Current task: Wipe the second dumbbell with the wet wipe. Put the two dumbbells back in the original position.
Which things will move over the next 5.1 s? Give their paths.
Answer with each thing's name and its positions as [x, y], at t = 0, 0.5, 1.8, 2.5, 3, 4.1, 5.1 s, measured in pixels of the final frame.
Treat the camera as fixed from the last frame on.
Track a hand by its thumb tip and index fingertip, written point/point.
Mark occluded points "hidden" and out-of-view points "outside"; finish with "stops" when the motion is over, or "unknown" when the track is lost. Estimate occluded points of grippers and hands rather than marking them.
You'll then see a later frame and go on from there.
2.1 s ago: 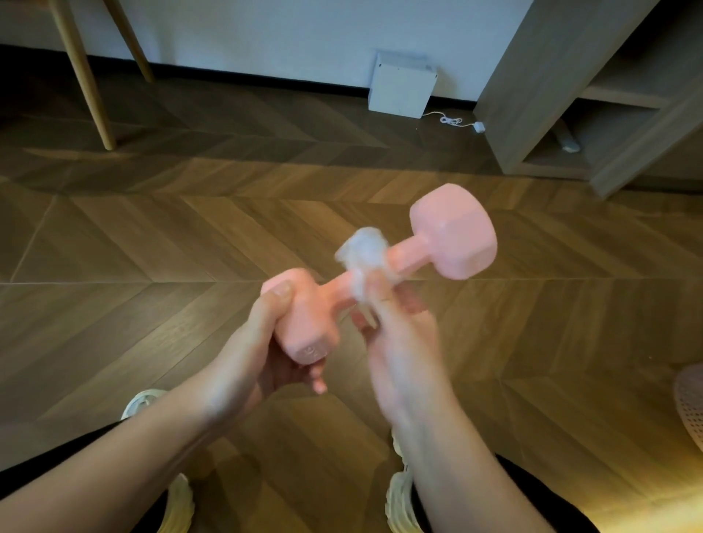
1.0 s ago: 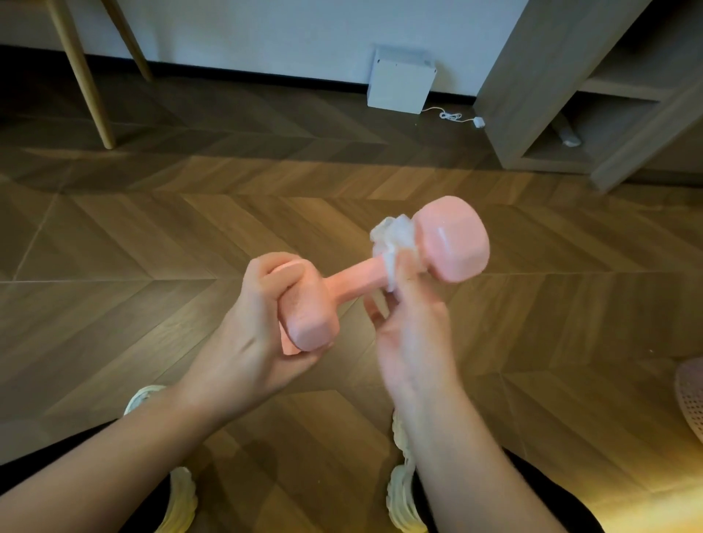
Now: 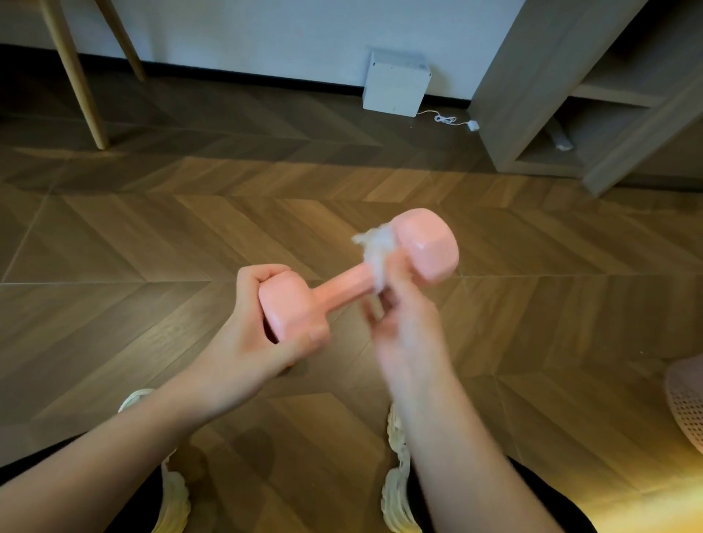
pink dumbbell: [354, 282] [360, 280] [355, 279] [286, 333] [288, 320] [337, 318] [337, 329]
white wet wipe: [377, 247] [375, 248] [318, 279] [265, 369] [329, 350] [346, 339] [343, 342]
left hand: [328, 337]/[295, 275] [338, 346]/[308, 266] [314, 330]/[292, 292] [298, 284]/[306, 308] [293, 259]/[310, 281] [285, 310]/[281, 318] [292, 317]/[290, 321]
right hand: [377, 264]/[365, 257] [369, 266]/[345, 262] [320, 296]/[312, 290] [264, 369]/[263, 376] [325, 361]/[325, 363] [331, 319]/[330, 325] [334, 325]/[331, 330]

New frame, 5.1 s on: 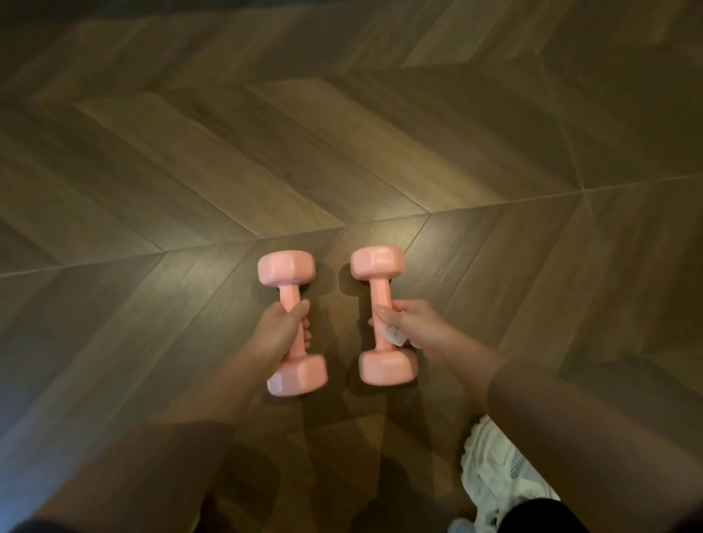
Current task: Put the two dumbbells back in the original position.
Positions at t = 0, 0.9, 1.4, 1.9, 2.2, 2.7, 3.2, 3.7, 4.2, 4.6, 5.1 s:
pink dumbbell: [381, 313] hidden outside outside outside outside outside outside outside outside outside
pink dumbbell: [292, 322] hidden outside outside outside outside outside outside outside outside outside
white wet wipe: [394, 335] hidden outside outside outside outside outside hidden hidden hidden hidden

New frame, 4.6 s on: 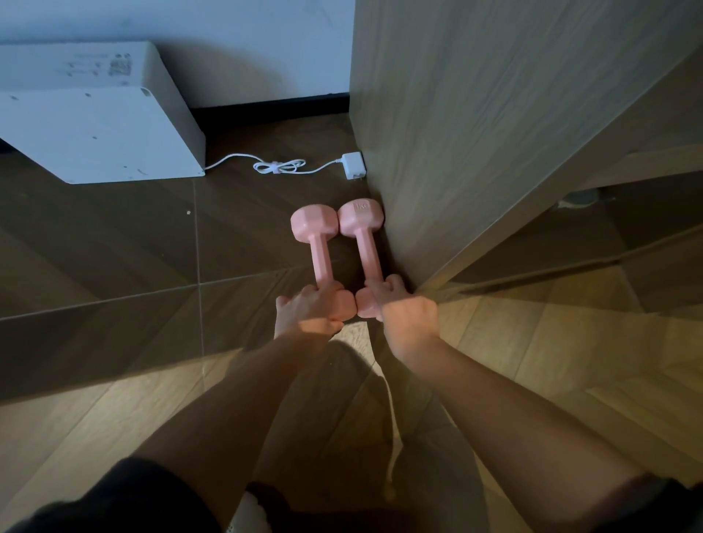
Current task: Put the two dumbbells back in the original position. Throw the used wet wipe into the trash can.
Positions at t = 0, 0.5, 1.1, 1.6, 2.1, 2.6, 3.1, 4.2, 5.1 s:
left hand: [339, 317]/[338, 280] [340, 318]/[337, 280] [347, 335]/[330, 269] [371, 393]/[352, 387] unknown
right hand: [389, 306]/[377, 280] [391, 308]/[377, 276] [397, 309]/[377, 262] [413, 368]/[419, 348] unknown

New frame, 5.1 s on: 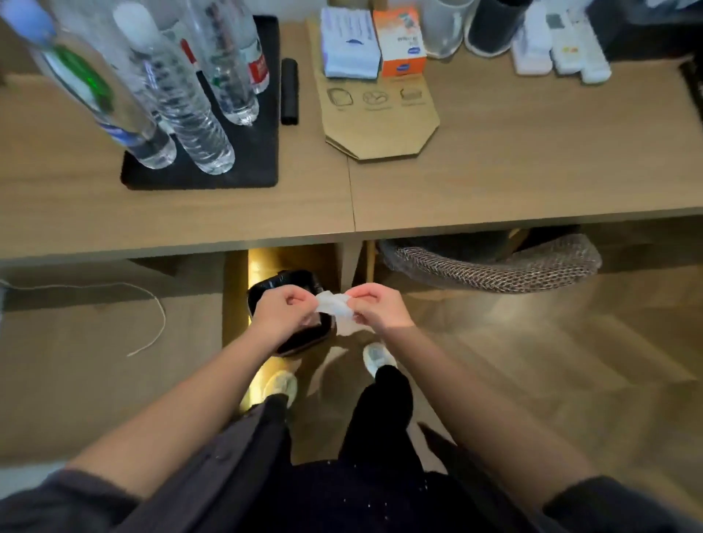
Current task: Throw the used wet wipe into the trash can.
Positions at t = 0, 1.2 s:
white wet wipe: [336, 307] [292, 313]
left hand: [314, 301]/[316, 300] [277, 322]/[275, 301]
right hand: [350, 306]/[345, 301] [309, 327]/[313, 316]

